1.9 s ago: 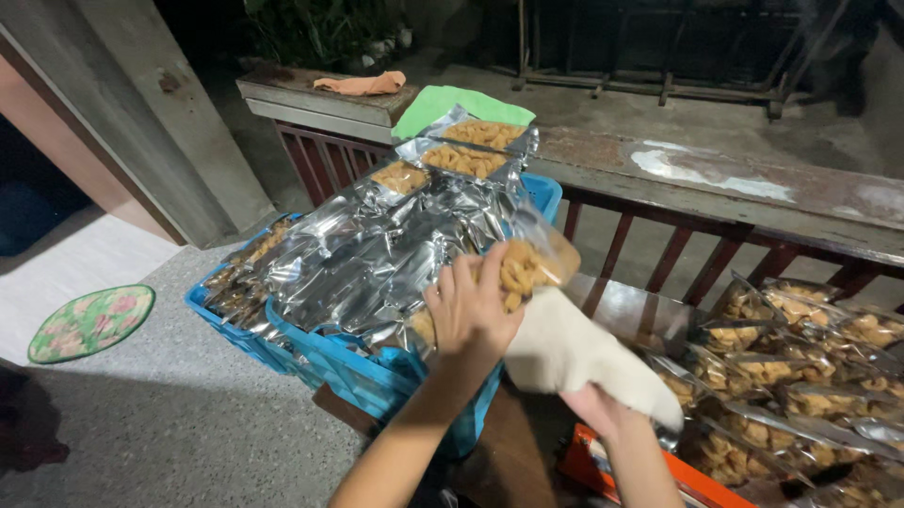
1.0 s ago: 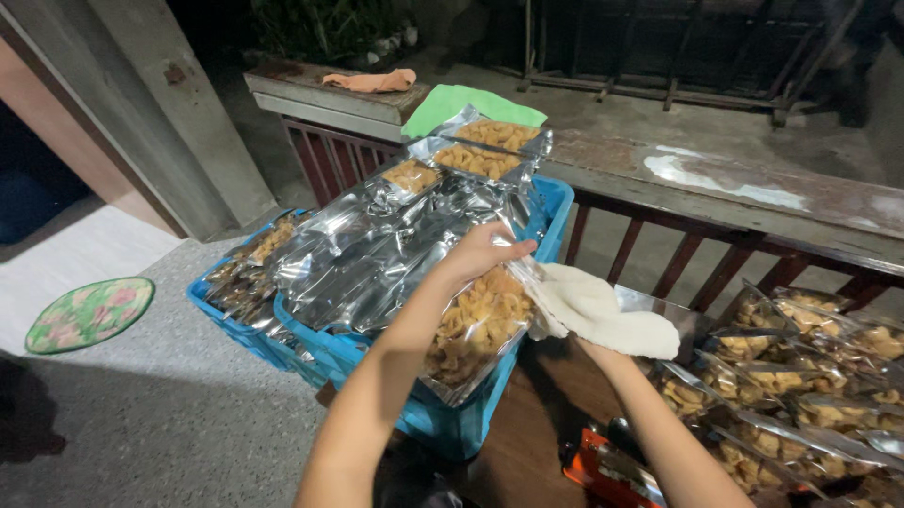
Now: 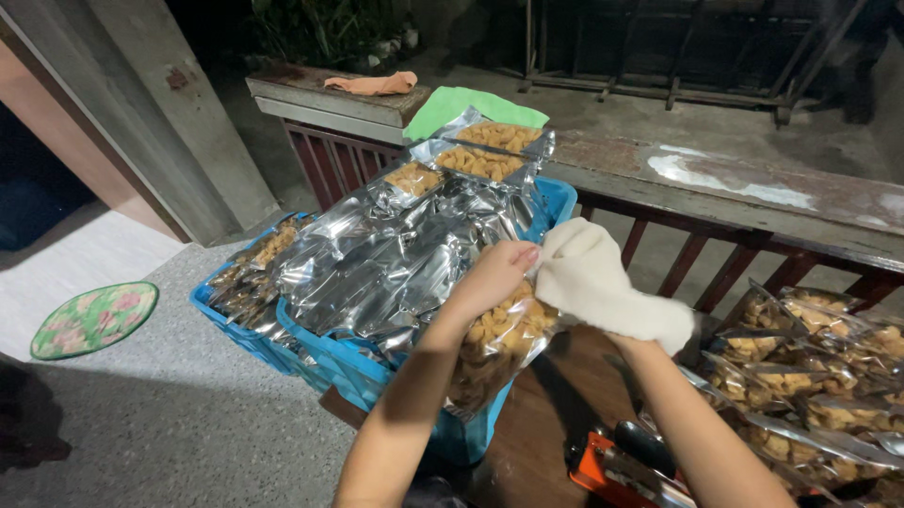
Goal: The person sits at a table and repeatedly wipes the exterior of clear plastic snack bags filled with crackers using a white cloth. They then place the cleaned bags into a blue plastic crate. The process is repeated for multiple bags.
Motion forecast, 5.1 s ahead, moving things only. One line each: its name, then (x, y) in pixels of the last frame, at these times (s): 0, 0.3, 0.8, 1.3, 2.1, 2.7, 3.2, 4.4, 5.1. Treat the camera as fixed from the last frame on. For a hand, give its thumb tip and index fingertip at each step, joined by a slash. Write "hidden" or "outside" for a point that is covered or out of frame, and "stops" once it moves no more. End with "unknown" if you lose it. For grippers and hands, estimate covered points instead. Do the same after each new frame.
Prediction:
white cloth: (600, 286) (592, 291) (605, 295) (611, 297) (612, 284) (625, 335) (640, 344) (592, 343) (597, 387)
clear and foil cracker bag: (497, 341) (495, 347) (503, 348) (503, 346) (551, 356) (556, 427) (560, 408) (530, 318) (532, 296)
left hand: (534, 253)/(533, 261) (535, 251)/(535, 261) (537, 274)/(539, 276) (533, 249)/(535, 249) (567, 282)/(569, 283) (552, 326)/(570, 317) (551, 301)/(553, 304) (523, 368)/(564, 356) (524, 321)/(574, 312)
right hand: (549, 275)/(556, 274) (552, 297)/(557, 292) (558, 287)/(560, 275) (547, 298)/(548, 292) (592, 314)/(580, 297) (604, 359)/(591, 343) (628, 357)/(620, 352) (552, 375)/(565, 343) (564, 386)/(565, 342)

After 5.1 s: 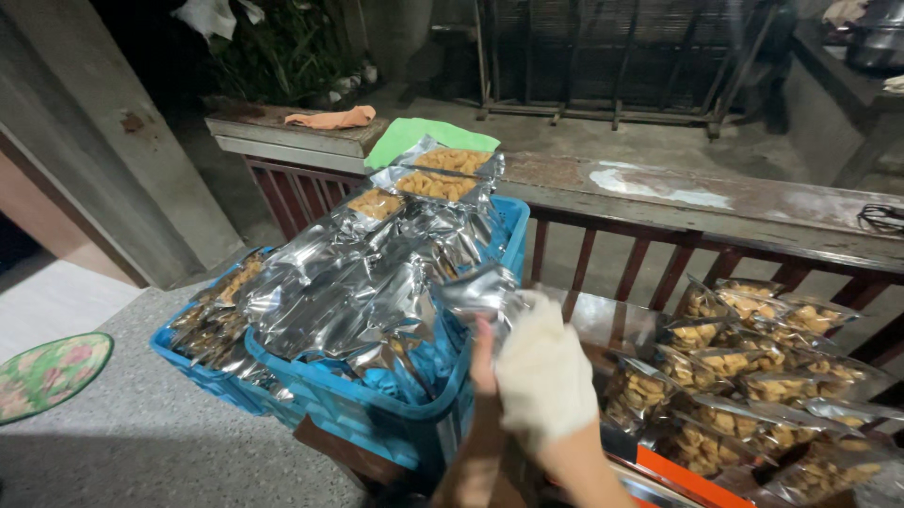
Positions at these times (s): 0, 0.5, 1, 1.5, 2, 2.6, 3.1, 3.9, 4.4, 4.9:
white cloth: (545, 374) (612, 442) (601, 439) (590, 445) (617, 457) outside outside (770, 348) (728, 360) (700, 344)
clear and foil cracker bag: (483, 299) (523, 341) (527, 355) (529, 350) (548, 377) (551, 416) (571, 401) (648, 326) (644, 343) hidden
left hand: (480, 323)/(525, 311) (480, 333)/(512, 313) (482, 341)/(534, 320) (511, 374)/(545, 351) (510, 390)/(577, 376) (503, 408)/(567, 385) (514, 368)/(568, 344) (623, 284)/(614, 296) (623, 329)/(621, 314) (620, 347)/(615, 308)
right hand: (516, 377)/(514, 337) (552, 429)/(556, 380) (544, 423)/(551, 379) (528, 424)/(542, 384) (557, 435)/(571, 414) (608, 479)/(613, 487) outside/(614, 504) (726, 317)/(721, 301) (690, 344)/(688, 331) (659, 327)/(659, 315)

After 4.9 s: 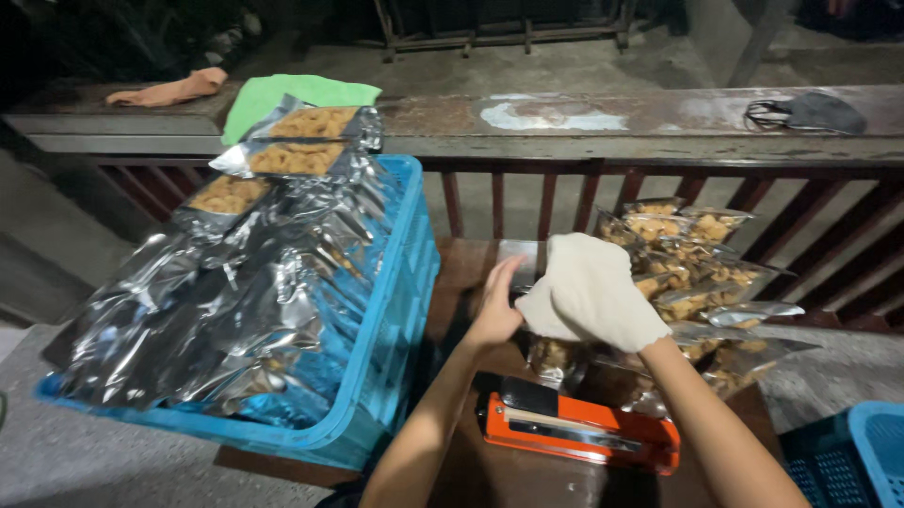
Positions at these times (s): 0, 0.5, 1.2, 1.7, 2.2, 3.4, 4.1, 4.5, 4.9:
white cloth: (590, 292) (480, 282) (423, 326) (439, 405) (490, 488) outside outside outside outside
clear and foil cracker bag: hidden hidden (316, 221) (356, 368) (406, 448) outside outside outside outside
left hand: (528, 300)/(516, 260) (408, 282)/(414, 259) (267, 175)/(265, 173) (352, 458)/(332, 396) (343, 349)/(378, 329) outside outside outside outside
right hand: (548, 282)/(548, 268) (436, 260)/(431, 245) (394, 323)/(381, 300) (364, 377)/(366, 365) (477, 412)/(479, 405) outside outside outside outside

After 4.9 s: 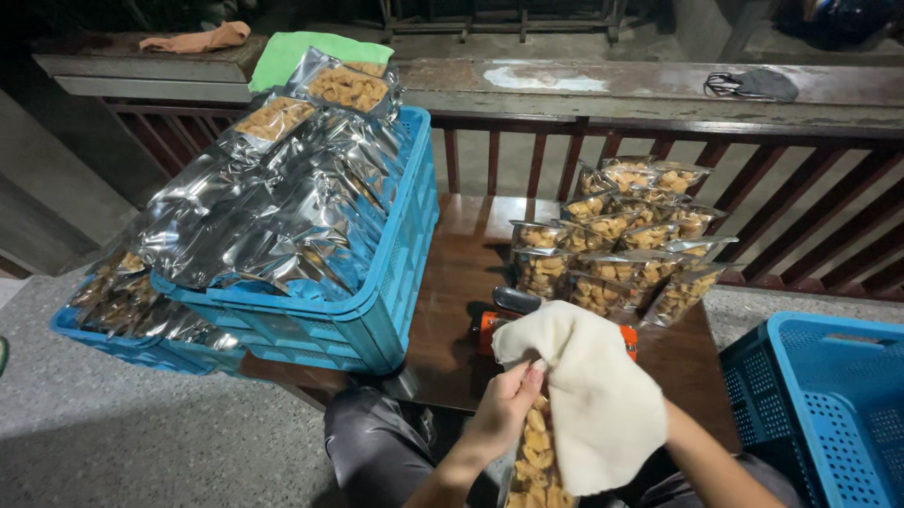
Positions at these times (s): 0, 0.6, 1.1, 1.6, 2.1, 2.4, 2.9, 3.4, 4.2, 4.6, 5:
white cloth: (593, 388) (593, 383) (585, 374) (560, 360) (563, 386) (554, 372) (589, 364) (565, 398) (576, 344) (535, 400) (539, 371)
clear and foil cracker bag: (535, 452) (519, 434) (501, 428) (499, 422) (482, 420) (498, 437) (521, 377) (508, 381) (531, 344) (489, 298) (487, 291)
left hand: (539, 366)/(549, 380) (509, 352)/(536, 366) (504, 334)/(524, 356) (518, 348)/(523, 345) (492, 328)/(493, 334) (503, 333)/(514, 328) (496, 286)/(489, 289) (485, 316)/(482, 314) (536, 375)/(524, 319) (478, 318)/(495, 298) (484, 339)/(496, 316)
right hand: (554, 357)/(552, 349) (549, 359)/(548, 348) (551, 363)/(549, 349) (548, 359)/(545, 344) (554, 365)/(552, 348) (538, 355)/(534, 336) (566, 317)/(569, 298) (520, 357)/(519, 321) (532, 324)/(542, 275) (504, 357)/(523, 295) (504, 348)/(509, 329)

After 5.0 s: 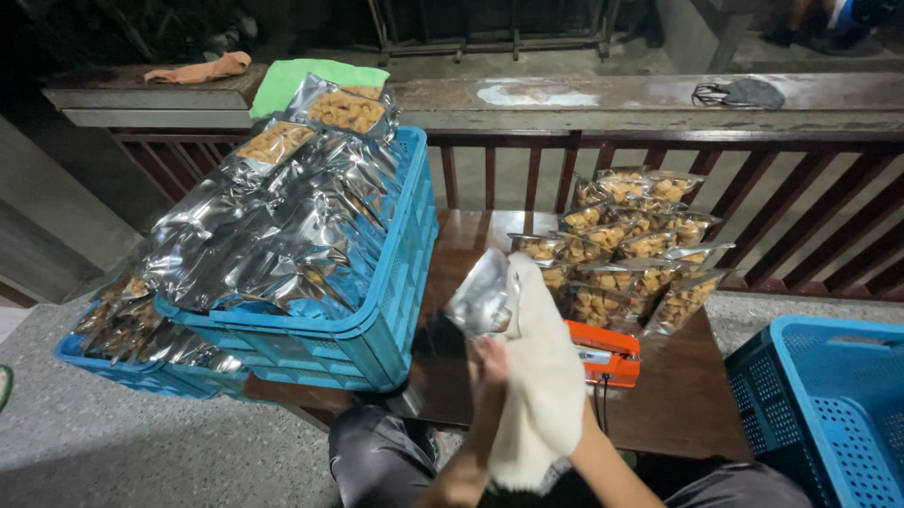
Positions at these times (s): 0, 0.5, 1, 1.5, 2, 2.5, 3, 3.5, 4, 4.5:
white cloth: (537, 381) (569, 423) (555, 359) (584, 403) (674, 402) (645, 375) (583, 344) (535, 329) (538, 310) (588, 284)
clear and foil cracker bag: (484, 303) (520, 305) (514, 348) (534, 274) (561, 264) (555, 285) (530, 283) (530, 283) hidden hidden
clear and foil cracker bag: (343, 110) (343, 110) (343, 110) (343, 110) (343, 110) (343, 110) (343, 110) (341, 109) (362, 131) (494, 256)
left hand: (484, 351)/(495, 328) (470, 306)/(480, 306) (511, 349)/(520, 334) (512, 254)/(524, 235) (557, 243)/(560, 236) (531, 268)/(541, 262) (503, 234)/(500, 215) (391, 130)/(368, 107) (363, 149)/(359, 136) (475, 326)/(486, 323)
right hand: (502, 359)/(506, 341) (555, 370)/(567, 354) (517, 339)/(523, 326) (549, 376)/(566, 352) (637, 375)/(647, 368) (603, 346)/(609, 340) (573, 327)/(578, 320) (566, 303)/(572, 299) (540, 277)/(542, 273) (580, 243)/(572, 238)

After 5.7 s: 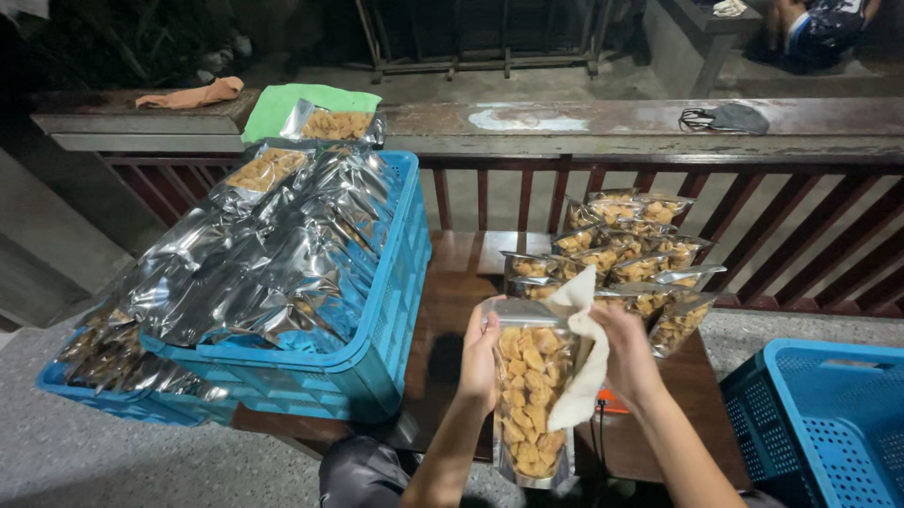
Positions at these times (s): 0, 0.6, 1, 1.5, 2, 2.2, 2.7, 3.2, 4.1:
white cloth: (581, 350) (584, 356) (583, 359) (588, 351) (589, 307) (563, 301) (550, 310) (545, 306) (546, 298)
clear and foil cracker bag: (533, 392) (535, 387) (535, 387) (538, 394) (541, 401) (547, 398) (543, 396) (521, 372) (525, 369)
left hand: (492, 315)/(504, 301) (533, 308)/(526, 308) (541, 314)/(546, 313) (551, 336)/(549, 324) (534, 327)/(533, 313) (534, 325)/(536, 313) (524, 324)/(531, 308) (523, 318)/(531, 310) (515, 299)/(534, 293)
right hand: (605, 310)/(572, 310) (582, 334)/(581, 322) (586, 333)/(583, 319) (594, 334)/(591, 315) (563, 344)/(563, 312) (568, 334)/(567, 307) (554, 335)/(535, 317) (562, 336)/(544, 315) (569, 325)/(549, 300)

